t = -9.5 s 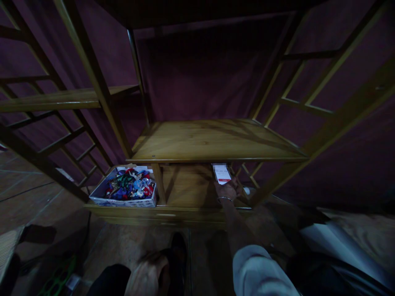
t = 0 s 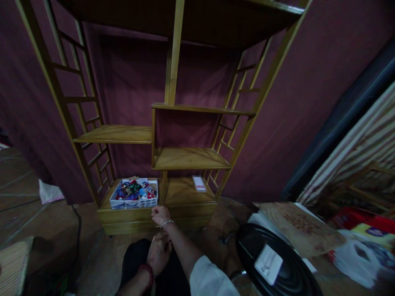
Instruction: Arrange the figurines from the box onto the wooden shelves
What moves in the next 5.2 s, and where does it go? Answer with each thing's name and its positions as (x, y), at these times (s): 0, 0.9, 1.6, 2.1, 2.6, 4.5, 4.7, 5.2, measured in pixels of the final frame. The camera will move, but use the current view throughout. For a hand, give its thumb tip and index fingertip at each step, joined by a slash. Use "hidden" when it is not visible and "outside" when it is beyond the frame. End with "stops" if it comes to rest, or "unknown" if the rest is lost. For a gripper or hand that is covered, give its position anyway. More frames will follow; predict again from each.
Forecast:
left hand: (168, 242)/(175, 239) (149, 219)/(153, 216) (134, 233)/(137, 232) (123, 226)/(127, 222) (130, 200)/(134, 198) unknown
right hand: (154, 214)/(150, 212) (152, 193)/(149, 191) (149, 216)/(144, 217) (146, 220)/(142, 221) (149, 195)/(145, 192) (152, 192)/(148, 192) stops

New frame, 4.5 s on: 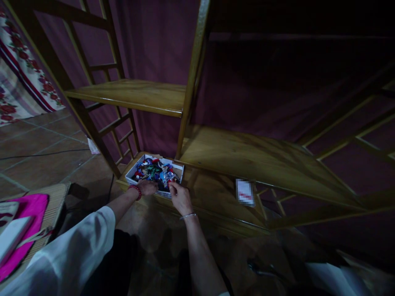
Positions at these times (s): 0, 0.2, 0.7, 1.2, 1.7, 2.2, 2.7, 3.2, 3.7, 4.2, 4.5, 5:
right hand: (171, 187)/(168, 184) (171, 187)/(167, 184) (171, 187)/(167, 183) (170, 186)/(166, 183) (170, 185)/(166, 182) (172, 185)/(168, 180) (171, 184)/(170, 178) (170, 184)/(168, 177) (167, 185)/(166, 181) (168, 183)/(166, 181) (171, 182)/(170, 176) (172, 180)/(169, 175)

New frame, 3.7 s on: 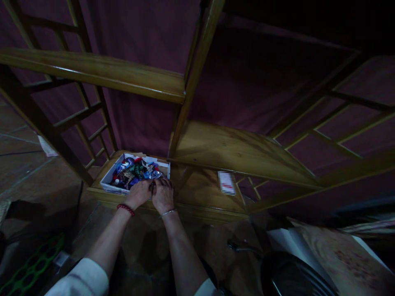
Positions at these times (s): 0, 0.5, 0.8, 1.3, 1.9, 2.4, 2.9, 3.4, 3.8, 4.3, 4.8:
silver and white figurine: (154, 173) (154, 173) (154, 173) (154, 173) (156, 170) (155, 167) (151, 162) (148, 162) (151, 163) (155, 166) (156, 169)
left hand: (150, 186)/(154, 186) (150, 184)/(153, 186) (151, 183)/(154, 185) (152, 183)/(158, 182) (153, 181)/(159, 179) (151, 178)/(157, 174) (153, 173)/(156, 172) (150, 172)/(151, 175) (150, 174)/(153, 176) (153, 177)/(155, 179) (147, 172)/(148, 172)
right hand: (155, 186)/(153, 182) (155, 184)/(153, 182) (158, 182)/(157, 176) (159, 180)/(155, 175) (159, 176)/(157, 173) (161, 172)/(159, 169) (157, 170)/(156, 164) (154, 170)/(152, 165) (155, 172)/(152, 168) (158, 175)/(155, 171) (159, 175)/(156, 173)

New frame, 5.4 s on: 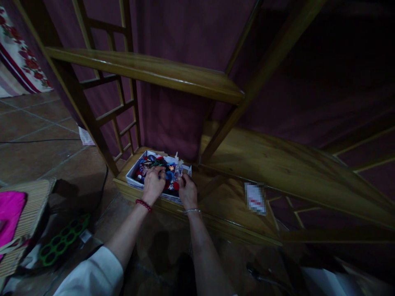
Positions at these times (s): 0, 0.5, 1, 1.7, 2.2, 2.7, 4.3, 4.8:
silver and white figurine: (179, 169) (177, 169) (177, 168) (175, 170) (175, 169) (177, 168) (172, 165) (172, 163)
left hand: (164, 171)/(167, 169) (175, 173)/(174, 168) (175, 174)/(174, 169) (172, 172)/(173, 170) (172, 172)/(174, 170) (174, 176)/(175, 171) (171, 174)/(173, 175) (173, 174)/(173, 175)

